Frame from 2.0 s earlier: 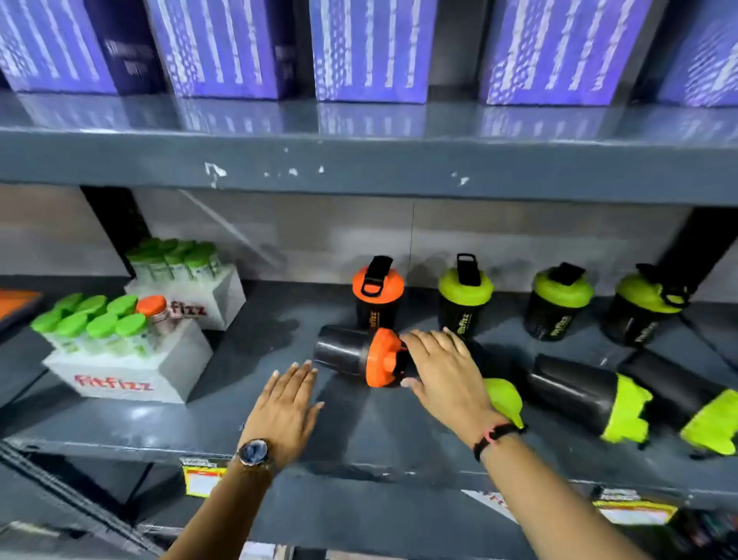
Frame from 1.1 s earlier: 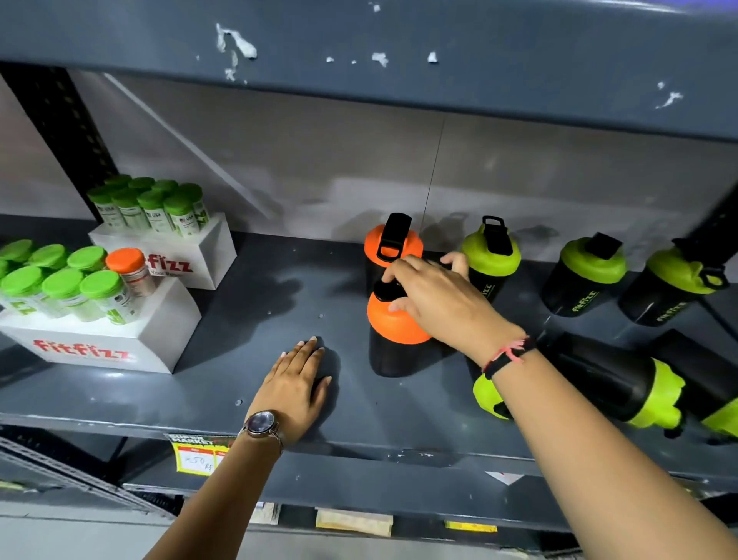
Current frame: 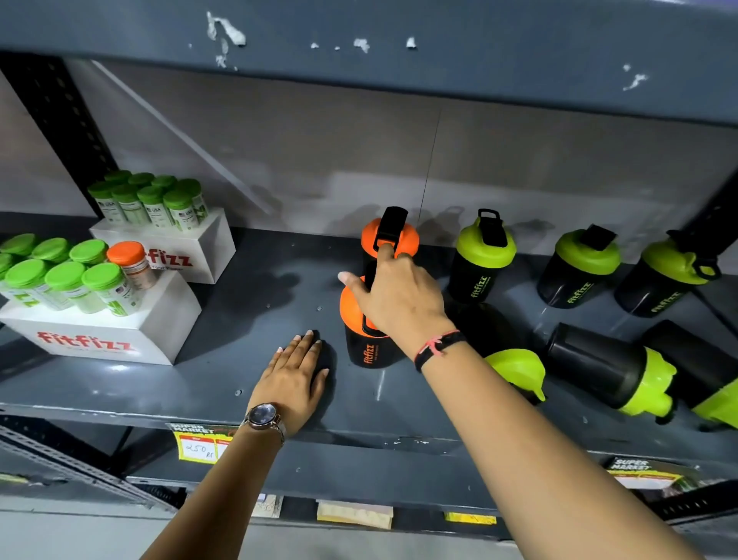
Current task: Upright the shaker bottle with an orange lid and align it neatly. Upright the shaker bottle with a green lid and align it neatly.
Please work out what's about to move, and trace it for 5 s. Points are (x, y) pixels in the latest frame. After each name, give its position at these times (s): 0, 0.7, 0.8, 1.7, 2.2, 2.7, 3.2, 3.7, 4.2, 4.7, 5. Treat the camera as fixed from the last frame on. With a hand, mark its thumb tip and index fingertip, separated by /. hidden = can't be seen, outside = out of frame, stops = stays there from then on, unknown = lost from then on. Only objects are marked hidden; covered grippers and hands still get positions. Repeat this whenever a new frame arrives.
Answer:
black shaker bottle with green lid: (498, 354) (496, 355) (495, 353) (482, 321) stops
black shaker bottle with green lid: (609, 371) (609, 371) (609, 371) (609, 371) (609, 371) (609, 371) (598, 367) (602, 356) (599, 336) (597, 336) (587, 337)
left hand: (323, 364)/(317, 333) (442, 379)/(432, 344) (443, 377)/(432, 341) (442, 378)/(433, 344) (433, 393)/(425, 368) (559, 400)/(524, 392) (551, 398)/(520, 370) (547, 399)/(521, 373) (545, 396)/(520, 370) (547, 399)/(520, 371) (544, 402)/(521, 375)
right hand: (347, 264)/(385, 245) (498, 410)/(522, 382) (504, 405)/(523, 385) (481, 294)/(475, 259) (480, 273)/(493, 264) (668, 413)/(683, 350) (659, 466)/(661, 405) (667, 401)/(657, 371) (620, 309)/(591, 274) (615, 311)/(598, 276) (598, 298)/(606, 280)

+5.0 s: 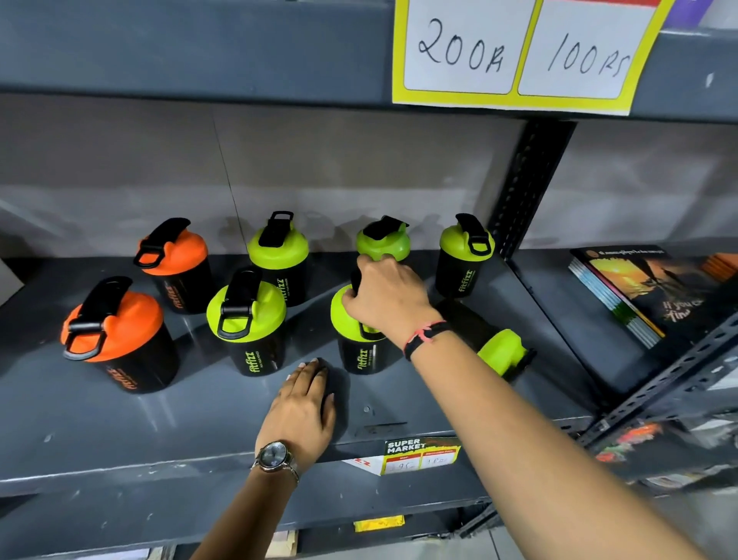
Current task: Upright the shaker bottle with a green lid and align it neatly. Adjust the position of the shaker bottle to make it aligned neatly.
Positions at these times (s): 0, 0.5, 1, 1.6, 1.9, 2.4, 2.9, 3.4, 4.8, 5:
black shaker bottle with green lid: (361, 326) (362, 325) (362, 325) (362, 325) (362, 325) (362, 325) (362, 325) (362, 320) (401, 331) (401, 331)
black shaker bottle with green lid: (484, 341) (484, 341) (486, 343) (498, 302) (500, 308) (508, 315) (518, 312) (501, 313) (510, 328) (510, 328)
left hand: (327, 398)/(318, 373) (395, 427)/(394, 413) (438, 378)/(423, 352) (435, 381)/(422, 356) (436, 380)/(423, 354) (436, 379)/(425, 354) (440, 380)/(418, 373) (394, 348)/(336, 331) (423, 368)/(376, 349) (422, 367)/(376, 349)
right hand: (347, 286)/(363, 267) (524, 344)/(506, 321) (534, 370)/(510, 362) (508, 283)/(493, 258) (508, 287)/(496, 266) (499, 280)/(520, 280) (551, 277)/(554, 285) (468, 348)/(501, 321) (477, 366)/(509, 342) (477, 366)/(509, 344)

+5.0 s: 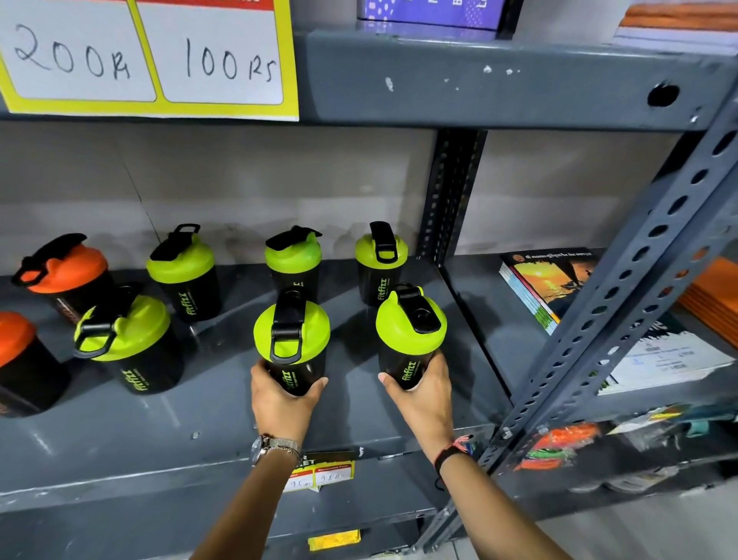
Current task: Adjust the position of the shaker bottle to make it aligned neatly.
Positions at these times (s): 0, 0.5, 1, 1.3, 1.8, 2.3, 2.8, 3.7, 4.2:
black shaker bottle with orange lid: (22, 364) (22, 364) (22, 364) (22, 364) (30, 359) (43, 368) (37, 376) stops
black shaker bottle with green lid: (134, 342) (134, 342) (134, 342) (134, 342) (140, 344) (148, 355) (148, 363) stops
left hand: (323, 379)/(276, 362) (329, 387)/(273, 359) (233, 427)/(192, 398) (80, 424)/(14, 429) (59, 393)/outside (62, 406)/(5, 393) (59, 417)/outside (51, 421)/outside (50, 422)/outside
right hand: (379, 376)/(416, 352) (378, 382)/(422, 350) (340, 429)/(373, 406) (174, 436)/(220, 393) (108, 388)/(185, 351) (123, 398)/(185, 366) (112, 410)/(192, 369) (124, 409)/(186, 377) (123, 410)/(183, 383)

